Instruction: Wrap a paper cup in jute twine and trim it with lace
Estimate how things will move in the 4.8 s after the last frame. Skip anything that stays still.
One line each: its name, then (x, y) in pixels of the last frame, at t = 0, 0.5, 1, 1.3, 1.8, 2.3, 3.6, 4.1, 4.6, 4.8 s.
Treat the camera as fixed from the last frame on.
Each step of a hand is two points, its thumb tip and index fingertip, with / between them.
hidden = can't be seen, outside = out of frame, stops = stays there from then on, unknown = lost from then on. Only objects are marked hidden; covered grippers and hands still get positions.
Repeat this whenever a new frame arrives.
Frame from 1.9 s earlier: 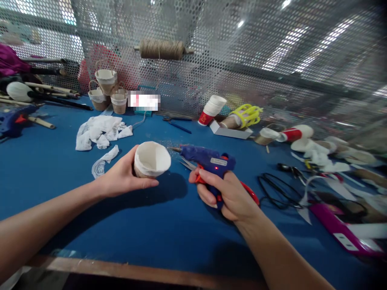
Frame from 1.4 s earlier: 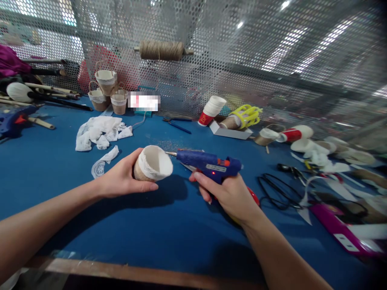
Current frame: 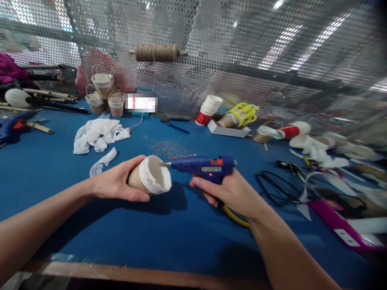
twine-wrapped paper cup with lace trim: (151, 176) (149, 170) (148, 162) (147, 160) (147, 158) (150, 165) (149, 159) (147, 159) (148, 163) (150, 164)
blue hot glue gun: (208, 168) (209, 169) (216, 160) (207, 165) (202, 171) (206, 166) (200, 163) (197, 170) (200, 169) (205, 166)
left hand: (149, 197)/(156, 169) (149, 191)/(153, 163) (152, 185)/(148, 153) (153, 183)/(148, 150) (154, 176)/(143, 150) (152, 180)/(147, 155) (154, 178)/(146, 150) (150, 175)/(142, 153) (150, 177)/(145, 155) (149, 178)/(145, 154)
right hand: (192, 179)/(194, 187) (194, 180)/(195, 189) (199, 167)/(196, 180) (189, 169)/(185, 182) (184, 176)/(191, 194) (189, 173)/(190, 184) (187, 169)/(183, 183) (182, 177)/(190, 197) (184, 176)/(196, 196) (187, 175)/(192, 190)

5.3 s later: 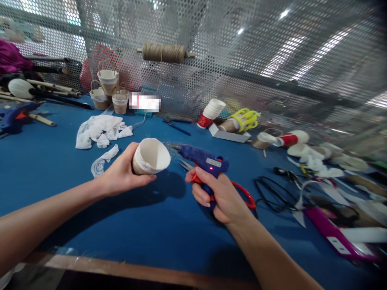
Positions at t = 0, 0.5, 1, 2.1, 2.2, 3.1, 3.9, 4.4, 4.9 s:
blue hot glue gun: (208, 163) (200, 166) (196, 172) (210, 162) (205, 163) (200, 169) (205, 168) (199, 163) (199, 169)
left hand: (155, 175)/(150, 149) (157, 176)/(148, 148) (154, 174)/(145, 151) (152, 173)/(151, 148) (153, 176)/(150, 149) (152, 176)/(148, 155) (153, 181)/(153, 153) (158, 182)/(152, 151) (157, 179)/(149, 154)
right hand: (195, 166)/(189, 180) (188, 170)/(183, 184) (182, 178)/(185, 195) (197, 166)/(191, 179) (194, 166)/(189, 181) (185, 175)/(187, 190) (192, 174)/(192, 185) (188, 166)/(183, 181) (183, 173)/(183, 185)

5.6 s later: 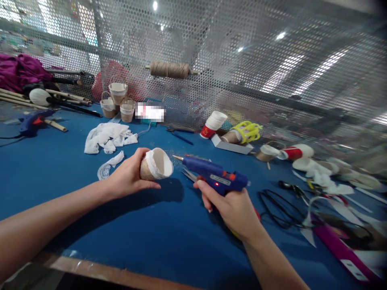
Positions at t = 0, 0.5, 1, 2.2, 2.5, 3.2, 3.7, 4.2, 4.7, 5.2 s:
twine-wrapped paper cup with lace trim: (156, 164) (156, 163) (155, 164) (153, 158) (152, 158) (155, 165) (155, 163) (156, 168) (155, 172) (155, 167)
blue hot glue gun: (218, 176) (209, 182) (210, 181) (211, 184) (212, 183) (212, 174) (217, 174) (214, 177) (212, 178) (218, 175)
left hand: (158, 184)/(152, 155) (158, 183)/(152, 155) (158, 182)/(151, 154) (156, 175)/(148, 150) (155, 175)/(147, 150) (159, 187)/(157, 158) (159, 186)/(157, 157) (160, 192)/(158, 162) (156, 193)/(157, 164) (157, 192)/(156, 159)
right hand: (198, 180)/(198, 188) (193, 187)/(190, 188) (193, 189)/(190, 189) (194, 190)/(193, 191) (194, 187)/(198, 199) (196, 179)/(192, 188) (199, 179)/(195, 187) (195, 182)/(192, 189) (195, 184)/(194, 194) (199, 181)/(196, 190)

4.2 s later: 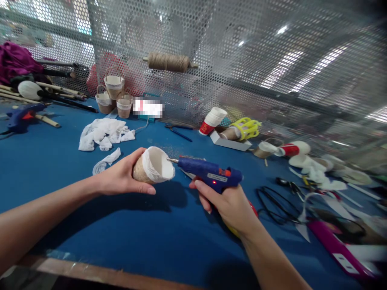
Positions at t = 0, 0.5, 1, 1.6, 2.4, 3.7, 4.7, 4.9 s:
blue hot glue gun: (213, 175) (212, 175) (218, 173) (214, 173) (212, 175) (207, 175) (221, 171) (208, 168)
left hand: (158, 191)/(156, 159) (154, 192)/(154, 162) (155, 190)/(154, 156) (156, 178)/(156, 152) (155, 186)/(156, 160) (157, 183)/(149, 154) (157, 183)/(153, 150) (159, 179)/(158, 153)
right hand: (194, 180)/(191, 187) (194, 182)/(192, 191) (198, 178)/(195, 188) (195, 178)/(191, 187) (195, 182)/(195, 193) (190, 181)/(187, 192) (202, 176)/(196, 186) (202, 172)/(197, 184)

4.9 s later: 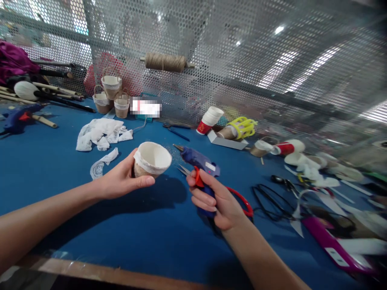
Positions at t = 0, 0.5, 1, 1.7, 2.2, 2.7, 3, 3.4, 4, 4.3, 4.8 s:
twine-wrapped paper cup with lace trim: (152, 160) (150, 160) (150, 158) (151, 161) (151, 164) (149, 159) (150, 163) (153, 170) (150, 167) (151, 169) (150, 173)
blue hot glue gun: (204, 167) (199, 170) (205, 175) (203, 175) (202, 178) (207, 178) (204, 177) (218, 176) (215, 180) (211, 180) (218, 177)
left hand: (156, 177)/(155, 153) (156, 176)/(153, 147) (155, 175)/(149, 150) (153, 178)/(151, 153) (151, 179)/(150, 152) (151, 174)/(148, 149) (152, 179)/(150, 151) (148, 178)/(156, 164) (145, 170)/(154, 159) (145, 171)/(155, 160) (145, 156)/(155, 177)
right hand: (198, 170)/(193, 182) (191, 173)/(186, 186) (185, 178)/(183, 189) (187, 181)/(195, 199) (188, 185)/(195, 197) (188, 187)/(192, 196) (188, 187)/(197, 198) (198, 181)/(198, 189) (195, 188)/(202, 198) (194, 191)/(204, 203) (198, 183)/(199, 193)

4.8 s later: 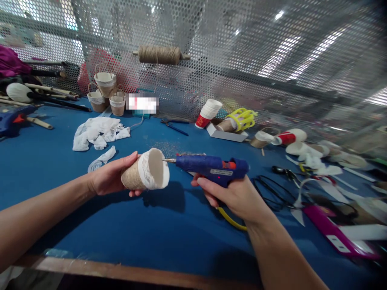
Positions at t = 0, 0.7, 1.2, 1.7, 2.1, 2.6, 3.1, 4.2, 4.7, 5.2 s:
twine-wrapped paper cup with lace trim: (146, 170) (144, 177) (147, 159) (144, 160) (145, 161) (147, 166) (146, 157) (146, 159) (151, 164) (150, 163)
blue hot glue gun: (216, 170) (211, 170) (218, 164) (209, 165) (199, 169) (199, 169) (206, 167) (200, 169) (213, 163) (212, 164)
left hand: (140, 153)/(152, 174) (142, 152)/(148, 184) (142, 168)/(152, 157) (149, 180)/(153, 154) (150, 178)/(154, 157) (150, 181)/(159, 163) (151, 176)/(145, 150) (149, 175)/(143, 151) (151, 182)/(153, 156) (151, 183)/(152, 156)
right hand: (195, 177)/(197, 187) (193, 180)/(194, 186) (198, 171)/(194, 179) (191, 171)/(186, 181) (183, 176)/(178, 186) (183, 174)/(178, 184) (188, 173)/(185, 181) (184, 176)/(197, 198) (193, 170)/(191, 179) (192, 171)/(189, 179)

